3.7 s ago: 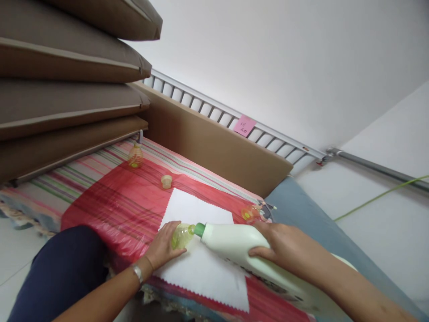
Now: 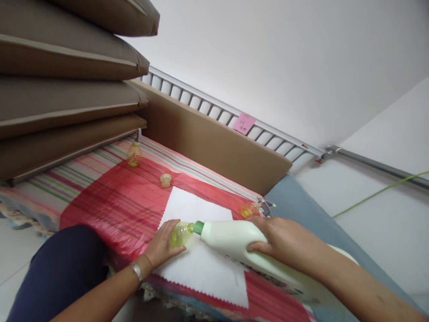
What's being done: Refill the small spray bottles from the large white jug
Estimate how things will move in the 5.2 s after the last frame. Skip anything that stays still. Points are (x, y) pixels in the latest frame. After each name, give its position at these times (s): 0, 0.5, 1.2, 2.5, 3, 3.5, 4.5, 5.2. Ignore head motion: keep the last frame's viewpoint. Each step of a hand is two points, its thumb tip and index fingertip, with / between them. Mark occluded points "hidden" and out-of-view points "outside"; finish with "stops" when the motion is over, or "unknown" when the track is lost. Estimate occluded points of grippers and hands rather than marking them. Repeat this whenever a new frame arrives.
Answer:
large white jug with green spout: (251, 252) (251, 252) (251, 252) hidden (224, 186) (218, 186) stops
small yellow-green clear bottle: (181, 234) (181, 234) (181, 234) (173, 233) (171, 232) (170, 232) (178, 229) (178, 230)
grey and green trigger spray head: hidden hidden hidden (219, 234) (219, 234) (219, 234) (233, 214) (212, 201)
left hand: (183, 246)/(180, 222) (183, 246)/(180, 222) (183, 246)/(181, 222) (174, 239)/(172, 219) unknown

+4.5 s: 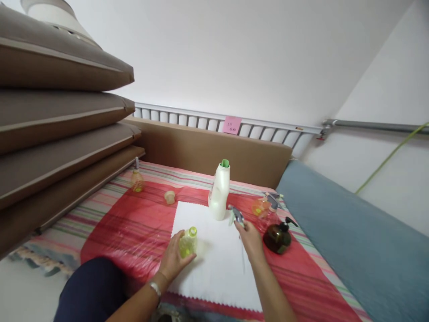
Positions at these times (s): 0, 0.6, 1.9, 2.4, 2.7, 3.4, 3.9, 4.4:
grey and green trigger spray head: (236, 216) (206, 207) (193, 230) (191, 223) (193, 221) (196, 224) stops
right hand: (236, 221)/(237, 224) (202, 210)/(205, 205) (190, 232)/(191, 225) (189, 235)/(192, 226) stops

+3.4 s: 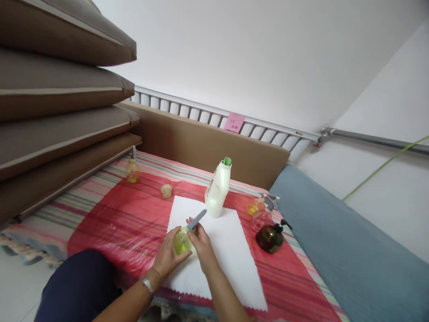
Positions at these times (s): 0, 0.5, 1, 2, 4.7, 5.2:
small yellow-green clear bottle: (182, 242) (180, 242) (181, 242) (180, 240) hidden (233, 195)
grey and green trigger spray head: (195, 221) (194, 220) (195, 221) (193, 220) hidden (247, 186)
left hand: (186, 249)/(180, 228) (185, 247)/(179, 228) (186, 248)/(179, 228) (185, 247)/(179, 228) (176, 214)/(177, 207) (158, 200)/(161, 196)

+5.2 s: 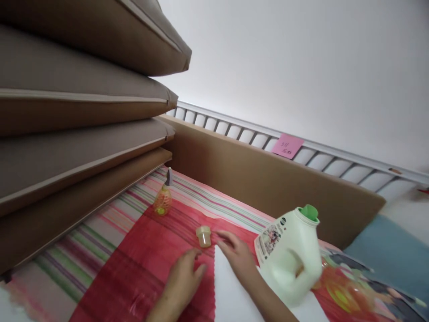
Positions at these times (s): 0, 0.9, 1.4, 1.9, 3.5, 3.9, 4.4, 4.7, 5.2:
large white jug with green spout: (291, 256) (291, 256) (291, 256) (291, 256) (285, 246) (316, 270) outside outside outside
small ribbed yellow clear bottle: (163, 201) (162, 204) (230, 259) outside hidden outside (243, 316) stops
grey and green trigger spray head: (168, 178) (169, 182) (255, 226) outside outside outside hidden hidden hidden
right hand: (218, 239)/(215, 232) (160, 199)/(167, 194) (226, 256)/(230, 244) outside/(272, 309) (287, 254)/(292, 257) (334, 269)/(336, 279) outside unknown

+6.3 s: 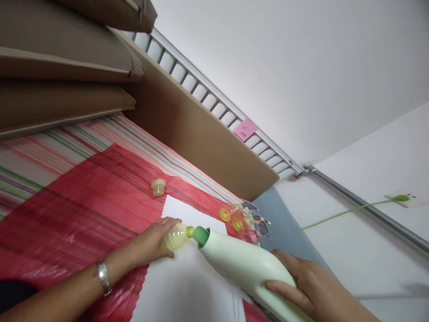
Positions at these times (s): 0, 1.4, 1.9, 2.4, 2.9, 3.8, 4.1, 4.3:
right hand: (268, 280)/(265, 271) (267, 274)/(271, 269) (268, 273)/(274, 267) stops

